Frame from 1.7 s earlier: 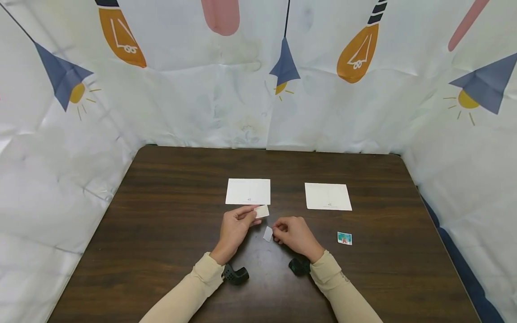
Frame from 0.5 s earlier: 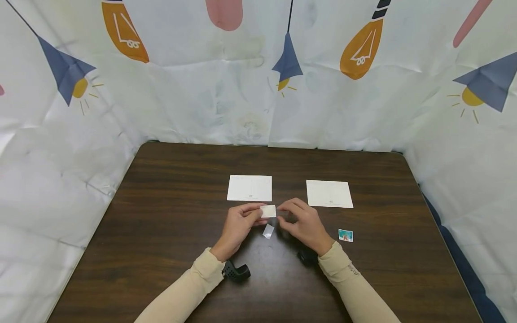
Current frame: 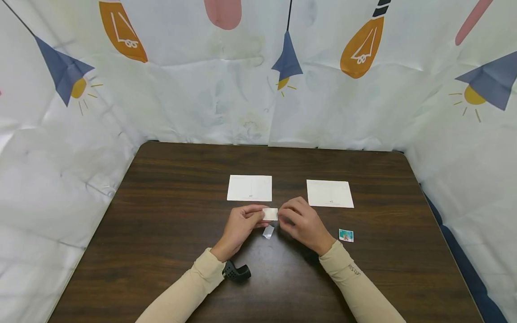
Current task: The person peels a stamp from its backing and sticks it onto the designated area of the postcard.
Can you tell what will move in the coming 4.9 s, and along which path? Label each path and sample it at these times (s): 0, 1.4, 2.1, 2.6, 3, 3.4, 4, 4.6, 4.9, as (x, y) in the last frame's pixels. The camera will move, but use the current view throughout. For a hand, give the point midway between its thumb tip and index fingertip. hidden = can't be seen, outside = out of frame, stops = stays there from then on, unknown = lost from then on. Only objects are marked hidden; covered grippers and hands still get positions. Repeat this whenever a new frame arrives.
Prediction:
orange-yellow postage stamp: (271, 214) (269, 214) (265, 192) (265, 183) (265, 178) stops
left hand: (259, 212) (253, 212) (237, 195) (233, 190) stops
right hand: (272, 219) (266, 218) (264, 194) (263, 181) stops

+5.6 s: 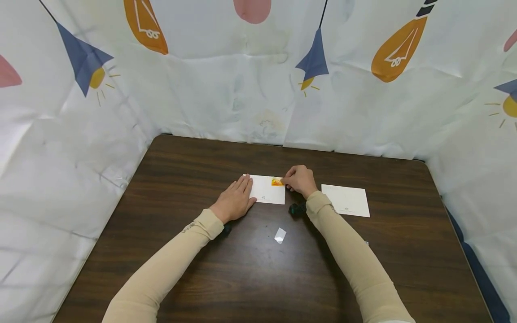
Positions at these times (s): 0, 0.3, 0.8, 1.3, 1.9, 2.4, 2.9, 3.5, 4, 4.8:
right hand: (276, 181) (276, 178) (267, 186) (260, 194) (261, 196) (269, 199) (272, 201) (293, 192) (326, 192) (357, 219)

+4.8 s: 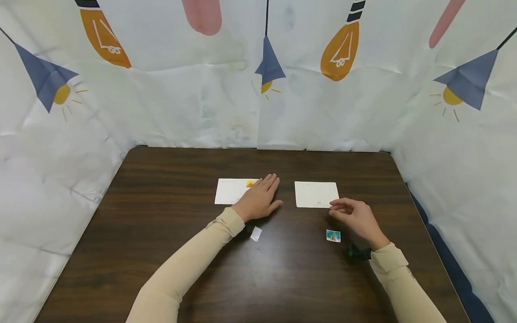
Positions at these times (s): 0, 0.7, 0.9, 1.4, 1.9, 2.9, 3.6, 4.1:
teal postage stamp: (334, 236) (334, 236) (334, 235) (334, 235) (330, 237) (319, 218) (313, 208) (306, 207)
left hand: (273, 191) (294, 192) unknown
right hand: (324, 211) (331, 231) (330, 234) (329, 239) (325, 238) (316, 218) (310, 207) (305, 205)

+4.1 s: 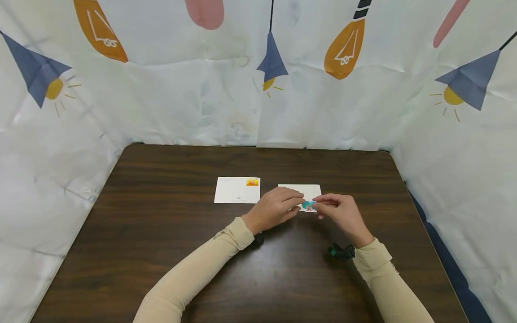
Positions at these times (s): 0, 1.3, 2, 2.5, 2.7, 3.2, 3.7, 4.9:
right hand: (307, 205) (312, 201) (306, 208) (299, 209) (298, 209) (298, 210) (298, 210) (303, 204)

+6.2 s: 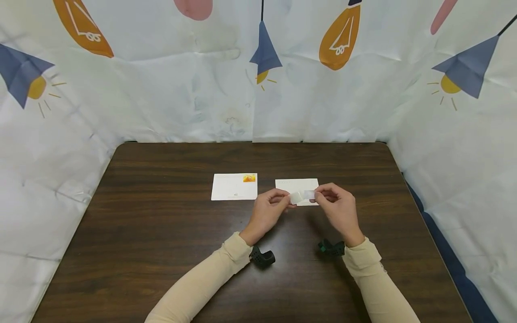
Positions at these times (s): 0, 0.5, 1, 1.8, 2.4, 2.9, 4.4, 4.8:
teal postage stamp: (296, 197) (293, 196) (288, 195) (288, 197) (290, 201) (293, 205) (293, 211) (298, 206)
small white backing paper: (309, 195) (306, 205) (296, 224) (295, 234) stops
right hand: (308, 194) (304, 205) (293, 223) (296, 221) (299, 210) (297, 210) (293, 214) (297, 211)

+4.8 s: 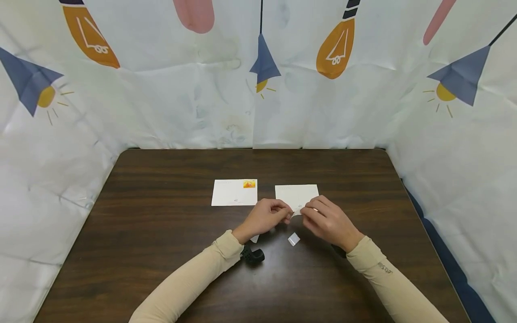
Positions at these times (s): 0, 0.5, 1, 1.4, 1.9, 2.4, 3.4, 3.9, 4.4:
teal postage stamp: (296, 211) (300, 206) (308, 196) (316, 189) (316, 186) (312, 188) stops
left hand: (284, 214) (281, 208) (281, 202) stops
right hand: (296, 215) (302, 206) (310, 197) (316, 188) (315, 185) stops

